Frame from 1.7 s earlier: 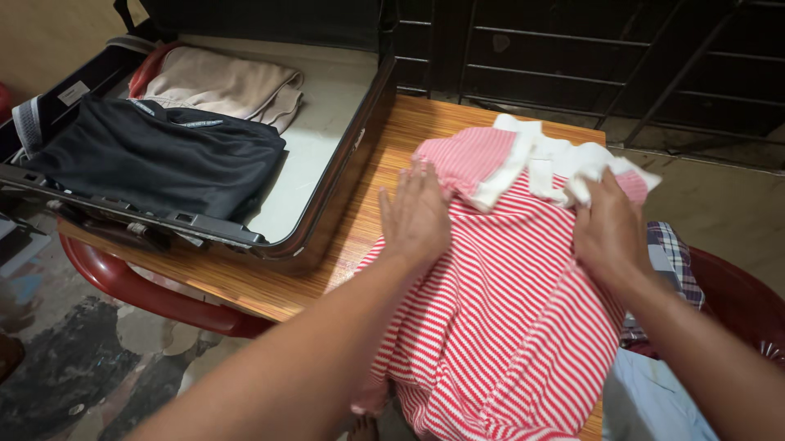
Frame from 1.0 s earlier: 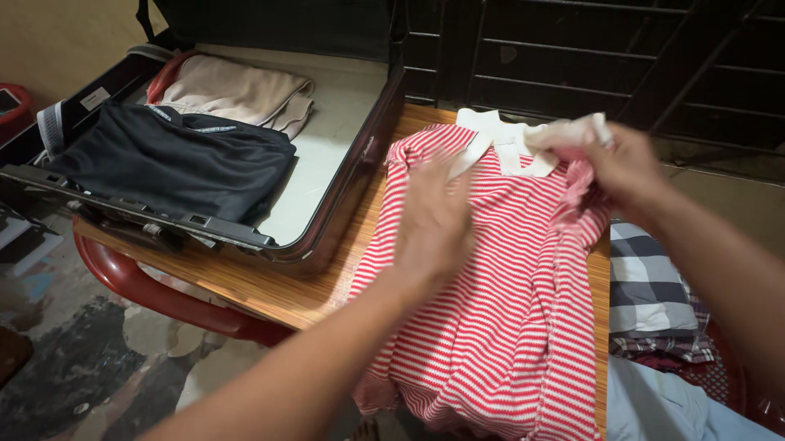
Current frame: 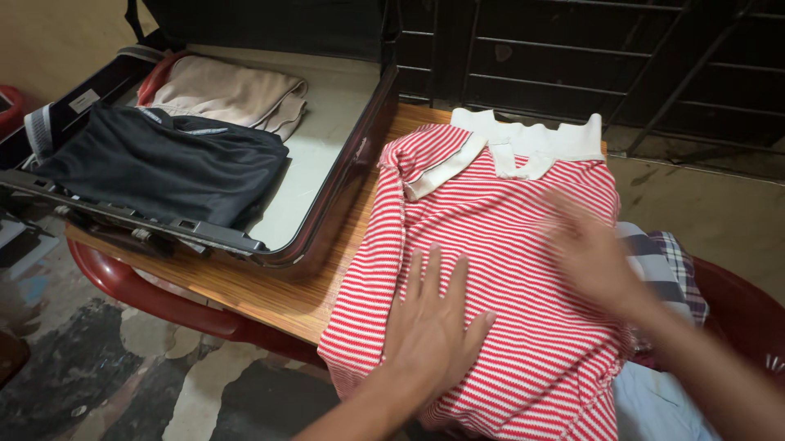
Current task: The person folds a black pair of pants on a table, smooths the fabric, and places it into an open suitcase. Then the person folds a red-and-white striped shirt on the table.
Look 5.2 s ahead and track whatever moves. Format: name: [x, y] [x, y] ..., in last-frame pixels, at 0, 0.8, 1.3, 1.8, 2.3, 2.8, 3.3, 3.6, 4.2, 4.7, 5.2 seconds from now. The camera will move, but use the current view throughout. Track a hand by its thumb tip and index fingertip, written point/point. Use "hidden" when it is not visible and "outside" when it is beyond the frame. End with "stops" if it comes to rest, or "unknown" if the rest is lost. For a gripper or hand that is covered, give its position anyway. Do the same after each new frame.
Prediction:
red-and-white striped polo shirt: [503, 276] [476, 278] [486, 282] [478, 269] [483, 263] [482, 264] [490, 267] [500, 264] [501, 276] [482, 262] [469, 271]
left hand: [492, 311]/[456, 251] [368, 327]/[338, 291] [443, 305]/[410, 252] [447, 312]/[426, 244] [438, 315]/[426, 257] [302, 322]/[263, 309] [289, 357]/[276, 335] [291, 406]/[296, 369] [266, 360]/[272, 386] [266, 373]/[269, 384] [302, 374]/[297, 358]
right hand: [549, 232]/[549, 195] [517, 208]/[528, 186] [481, 172]/[495, 166] [459, 149]/[495, 131] [453, 105]/[446, 113] [507, 93]/[496, 95] [536, 93]/[524, 93] [541, 62]/[534, 61] [586, 94]/[568, 94] [451, 189]/[443, 168] [470, 236]/[462, 196]

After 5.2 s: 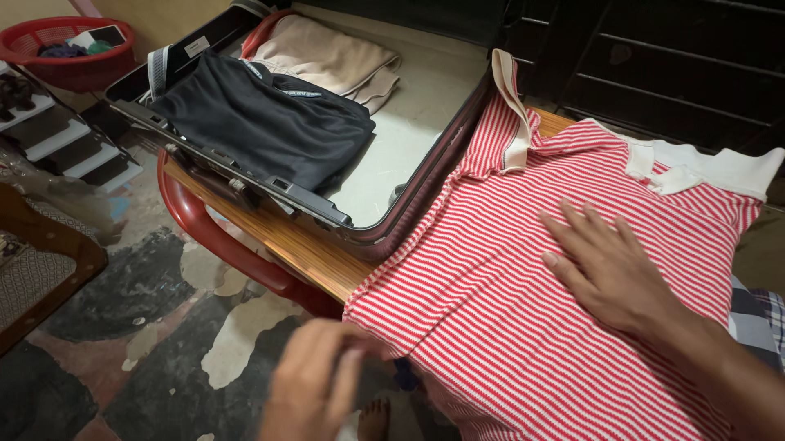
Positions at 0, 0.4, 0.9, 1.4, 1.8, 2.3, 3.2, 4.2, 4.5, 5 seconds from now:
red-and-white striped polo shirt: [546, 294] [568, 306] [577, 275] [590, 261] [594, 259] [595, 252] [593, 253] [592, 273] [589, 276] [583, 264]
left hand: [357, 350]/[355, 334] [515, 299]/[489, 238] [526, 306]/[496, 231] [558, 247]/[501, 216] [575, 228]/[521, 166] [565, 207]/[522, 157] [556, 199]/[501, 132] [577, 228]/[562, 191] [566, 235]/[545, 189] [534, 207]/[505, 150]
right hand: [550, 257]/[548, 213] [514, 263]/[499, 221] [535, 170]/[552, 150] [566, 110]/[567, 96] [566, 136]/[559, 118] [595, 68]/[591, 70] [546, 122]/[549, 114] [609, 117]/[654, 95] [592, 150]/[591, 148] [615, 159]/[618, 160]

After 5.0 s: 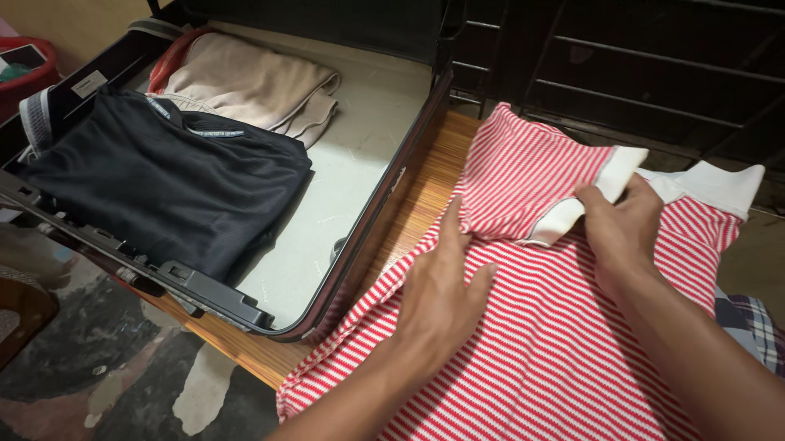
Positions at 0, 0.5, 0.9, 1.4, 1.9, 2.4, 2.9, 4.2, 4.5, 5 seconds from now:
red-and-white striped polo shirt: [552, 318] [547, 327] [550, 332] [528, 353] [517, 384] [530, 385] [513, 376] [486, 384] [515, 383] [469, 426]
left hand: [487, 261]/[449, 192] [398, 365]/[387, 318] [325, 409]/[306, 379] [305, 427]/[274, 401] outside outside outside outside outside outside
right hand: [579, 184]/[584, 183] [576, 188]/[588, 190] [575, 185]/[587, 187] [534, 236]/[609, 191] [597, 204]/[579, 183] [537, 199]/[582, 160] [539, 77]/[532, 59] [481, 288]/[477, 290] [411, 338]/[403, 350] [347, 410]/[337, 407]

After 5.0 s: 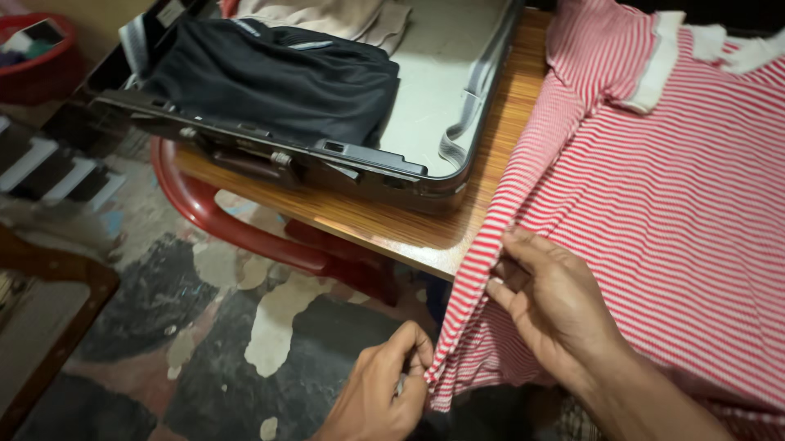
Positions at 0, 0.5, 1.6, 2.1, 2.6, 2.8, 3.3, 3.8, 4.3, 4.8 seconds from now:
red-and-white striped polo shirt: [638, 208] [666, 233] [665, 283] [660, 279] [663, 284] [659, 280] [669, 279] [637, 284] [651, 262] [654, 235]
left hand: [412, 370]/[418, 362] [470, 318]/[451, 297] [469, 403]/[455, 346] [449, 403]/[447, 349] [466, 358]/[475, 366] [454, 342]/[472, 357] [464, 365]/[481, 364] [467, 403]/[467, 364] [464, 391]/[466, 393] [446, 384]/[456, 389]
right hand: [506, 235]/[494, 235] [521, 248]/[503, 248] [448, 362]/[441, 360] [451, 372]/[429, 384] [445, 395]/[429, 385] [449, 388]/[443, 368] [525, 240]/[515, 246] [556, 170]/[593, 144] [515, 230]/[531, 210] [500, 196]/[519, 143]

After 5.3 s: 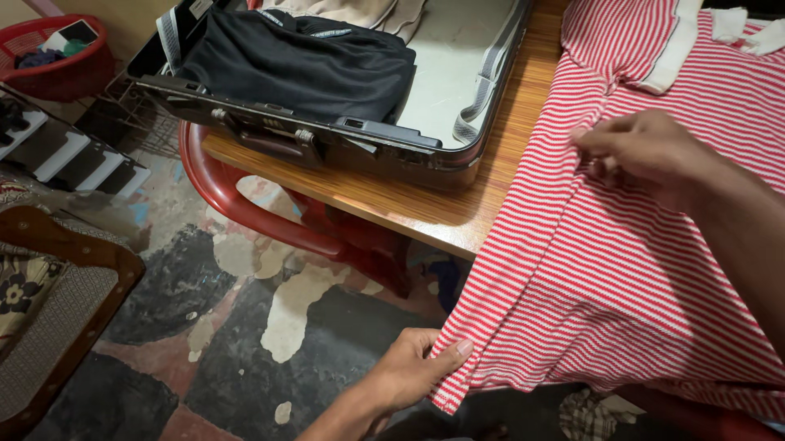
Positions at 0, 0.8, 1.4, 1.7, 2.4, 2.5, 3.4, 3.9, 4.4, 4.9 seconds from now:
red-and-white striped polo shirt: [662, 227] [691, 215] [686, 220] [687, 222] [685, 221] [689, 222] [674, 228] [682, 237] [646, 231] [674, 253]
left hand: [471, 343]/[476, 363] [441, 320]/[454, 354] [463, 330]/[465, 332] [485, 339]/[484, 321] [498, 285]/[504, 294] [498, 285]/[501, 291] [465, 322]/[469, 322] [465, 327]/[457, 331] [571, 408]/[541, 365] outside
right hand: [582, 140]/[579, 154] [544, 193]/[537, 204] [544, 255]/[519, 264] [530, 252]/[510, 261] [486, 323]/[466, 317] [471, 343]/[462, 333] [526, 394]/[523, 385] [685, 406]/[726, 384] [699, 438]/[680, 420] outside/[765, 414]

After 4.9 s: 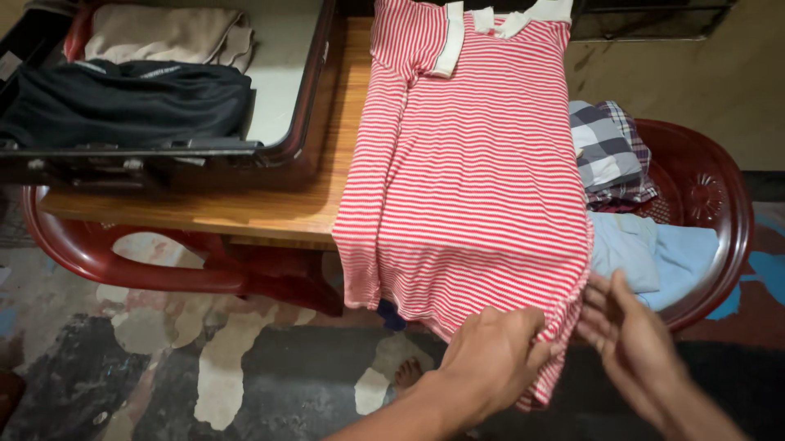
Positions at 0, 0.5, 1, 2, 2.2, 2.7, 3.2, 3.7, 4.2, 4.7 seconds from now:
red-and-white striped polo shirt: [478, 178] [473, 167] [484, 156] [511, 148] [507, 142] [511, 137] [476, 132] [470, 131] [490, 123] [484, 112]
left hand: [561, 349]/[534, 338] [550, 358]/[546, 343] [548, 359]/[552, 340] [527, 353]/[535, 323] [539, 313]/[544, 286] [375, 212]/[355, 217] [387, 213]/[359, 225] [359, 212]/[346, 227] [359, 214]/[335, 227] [361, 204]/[328, 203]
right hand: [619, 275]/[580, 277] [576, 161]/[571, 152] [574, 94]/[558, 103] [640, 80]/[633, 73] [646, 99]/[641, 89] [586, 32]/[593, 9] [444, 46]/[457, 25] [428, 43]/[436, 21] [500, 17]/[504, 3] outside

